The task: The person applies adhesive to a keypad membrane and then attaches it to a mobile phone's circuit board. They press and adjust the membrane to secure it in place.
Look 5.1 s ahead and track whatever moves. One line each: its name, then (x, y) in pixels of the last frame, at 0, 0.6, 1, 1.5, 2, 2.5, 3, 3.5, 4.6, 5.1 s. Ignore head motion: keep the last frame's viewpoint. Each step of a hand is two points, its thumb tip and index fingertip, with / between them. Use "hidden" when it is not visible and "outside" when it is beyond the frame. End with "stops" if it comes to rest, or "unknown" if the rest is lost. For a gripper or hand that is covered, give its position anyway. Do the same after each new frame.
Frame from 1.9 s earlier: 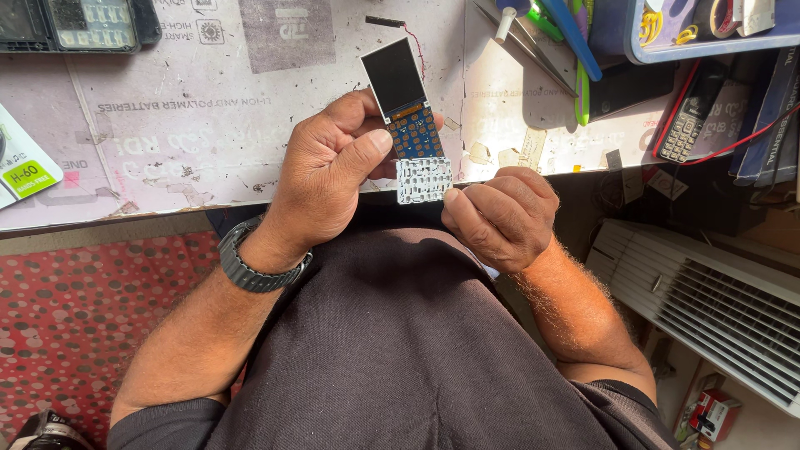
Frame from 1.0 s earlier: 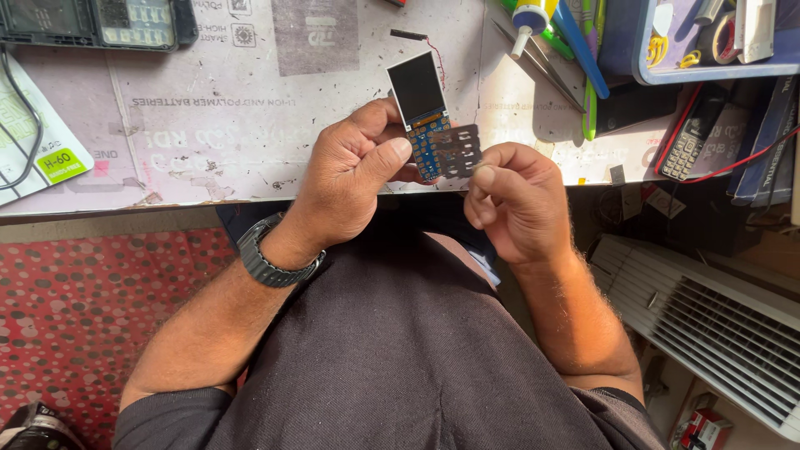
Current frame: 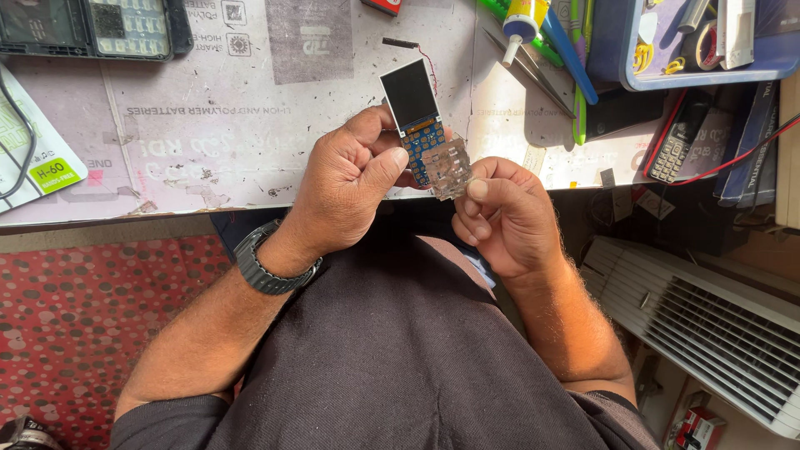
keypad membrane sheet: (448, 169) (433, 165) (431, 161) (430, 163) (429, 163) (427, 165) (425, 161) (424, 159) (427, 182) (430, 158)
left hand: (401, 151)/(426, 118) (407, 161)/(425, 123) (412, 162)/(427, 121) (412, 162)/(427, 127) (410, 164)/(427, 130) (409, 166)/(425, 127) (409, 162)/(423, 127) (409, 162)/(422, 124) (407, 142)/(426, 127) (392, 138)/(425, 131)
right hand: (479, 184)/(477, 190) (467, 177)/(465, 185) (462, 176)/(460, 182) (459, 177)/(456, 185) (457, 176)/(456, 184) (457, 175)/(455, 185) (455, 174)/(455, 184) (456, 174)/(454, 184) (456, 198)/(456, 201) (463, 174)/(463, 182)

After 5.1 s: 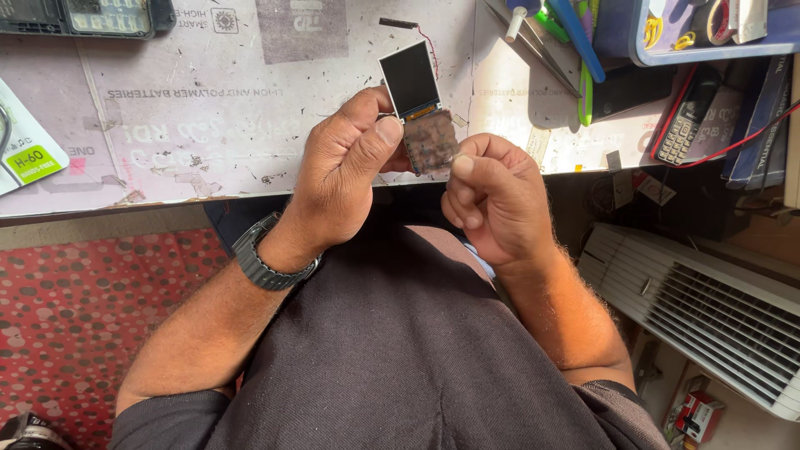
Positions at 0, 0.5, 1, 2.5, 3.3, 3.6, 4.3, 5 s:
left hand: (390, 120)/(424, 113) (401, 134)/(428, 111) (408, 150)/(429, 103) stops

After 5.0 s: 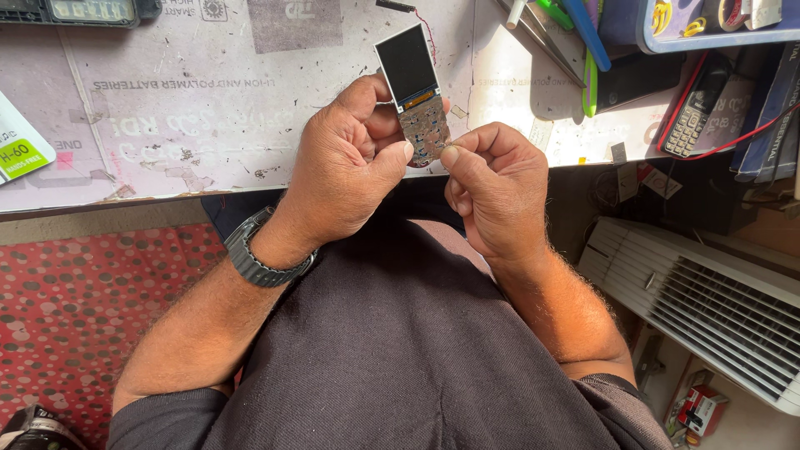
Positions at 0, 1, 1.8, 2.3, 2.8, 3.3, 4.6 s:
phone circuit board with screen: (415, 91) (417, 95) (410, 100) (403, 102) (400, 103) (395, 103) (408, 104)
keypad membrane sheet: (425, 130) (426, 132) (419, 136) (413, 136) (409, 139) (406, 139) (418, 140)
left hand: (405, 144)/(422, 90) (405, 146)/(422, 95) (405, 133)/(418, 106) (398, 134)/(411, 102) (394, 137)/(409, 102) (391, 135)/(404, 105) (403, 135)/(419, 108)
right hand: (451, 151)/(457, 153) (449, 152)/(455, 156) (441, 153)/(446, 157) (435, 152)/(440, 158) (431, 157)/(436, 163) (429, 156)/(434, 162) (449, 151)/(460, 144)

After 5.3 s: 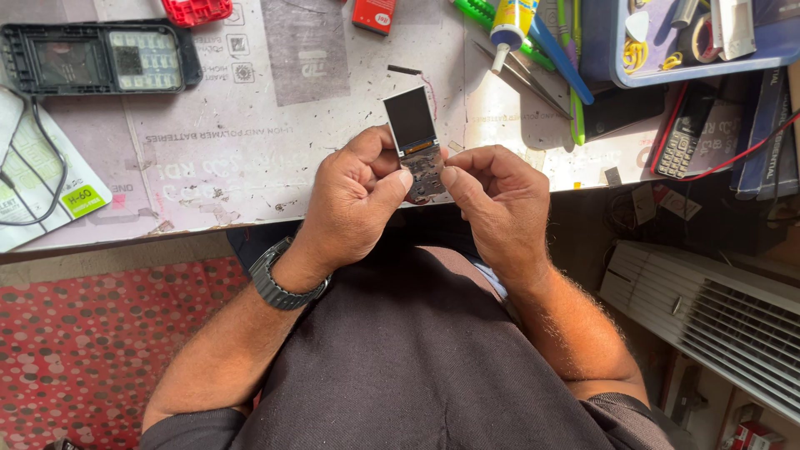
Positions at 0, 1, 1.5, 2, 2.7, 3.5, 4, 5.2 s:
phone circuit board with screen: (416, 141) (412, 150) (413, 149) (428, 150) (446, 146) (454, 146) (452, 147) (414, 127)
keypad membrane sheet: (425, 174) (419, 182) (421, 183) (431, 183) (446, 181) (454, 181) (451, 183) (424, 165)
left hand: (405, 173)/(424, 146) (399, 183)/(411, 155) (402, 181)/(416, 154) (409, 180)/(432, 148) (424, 175)/(446, 149) (431, 175)/(454, 144) (428, 176)/(452, 146) (409, 155)/(419, 129)
right hand: (449, 172)/(448, 164) (437, 161)/(430, 163) (441, 162)/(433, 164) (453, 163)/(447, 165) (471, 159)/(467, 163) (481, 158)/(476, 162) (479, 160)/(473, 164) (458, 191)/(457, 167)

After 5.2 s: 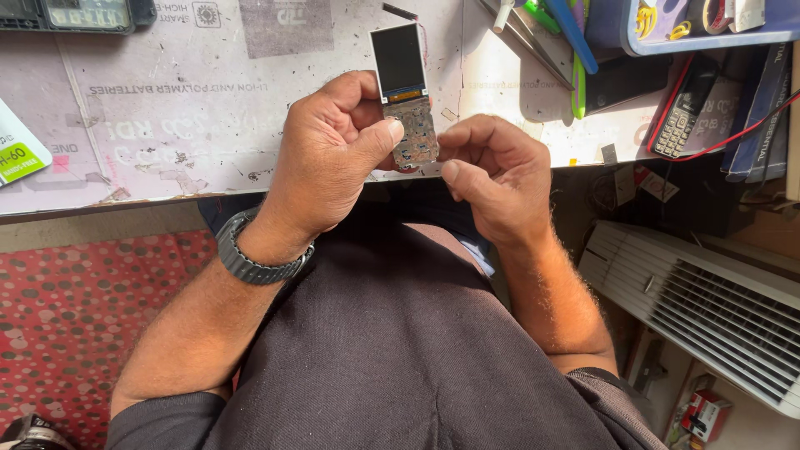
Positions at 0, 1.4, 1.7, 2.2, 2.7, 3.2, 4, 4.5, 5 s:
phone circuit board with screen: (404, 91) (397, 88) (395, 88) (393, 89) (387, 89) (370, 80) (384, 100) (390, 101) (396, 99)
keypad membrane sheet: (414, 135) (414, 124) (412, 122) (411, 118) (406, 118) (391, 117) (402, 125) (404, 123) (409, 125)
left hand: (397, 123)/(409, 95) (404, 120)/(406, 98) (399, 120)/(398, 92) (399, 122)/(399, 89) (394, 121)/(391, 87) (380, 112)/(378, 82) (391, 127)/(388, 102) (395, 125)/(393, 95) (401, 125)/(400, 95)
right hand: (449, 164)/(448, 138) (428, 157)/(444, 136) (427, 141)/(437, 143) (421, 142)/(438, 127) (420, 141)/(429, 126) (406, 157)/(417, 138) (417, 140)/(424, 128) (418, 136)/(428, 136) (414, 144)/(435, 133)

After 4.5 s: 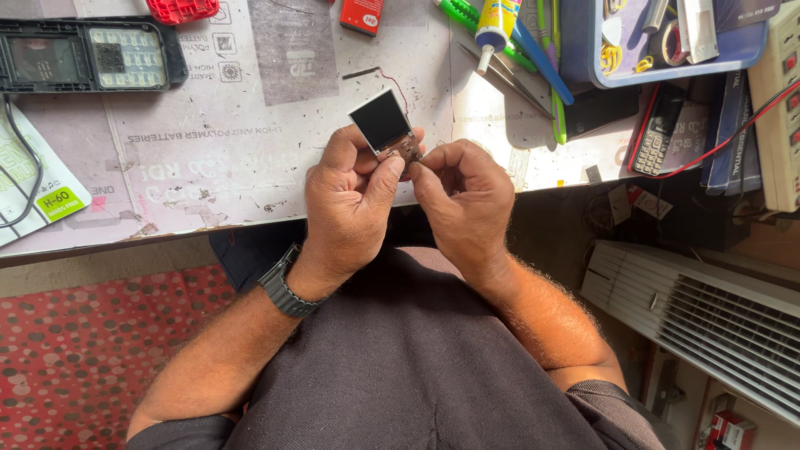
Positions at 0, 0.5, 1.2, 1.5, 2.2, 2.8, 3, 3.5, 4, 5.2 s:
phone circuit board with screen: (390, 136) (395, 134) (397, 127) (396, 127) (403, 123) (407, 124) (407, 124) (409, 125) (412, 128) (415, 128)
keypad membrane sheet: (404, 155) (408, 157) (397, 169) (388, 222) (416, 158) stops
left hand: (396, 157)/(393, 130) (401, 156)/(399, 130) (378, 129)/(393, 154) (375, 123)/(393, 140) (374, 151)/(411, 130) (388, 150)/(409, 125) (392, 153)/(411, 125) (399, 155)/(411, 125) (398, 163)/(413, 128) (392, 172)/(415, 131)
right hand: (417, 166)/(426, 166) (413, 174)/(433, 163) (406, 188)/(412, 177) (397, 232)/(394, 231) (439, 159)/(448, 143) stops

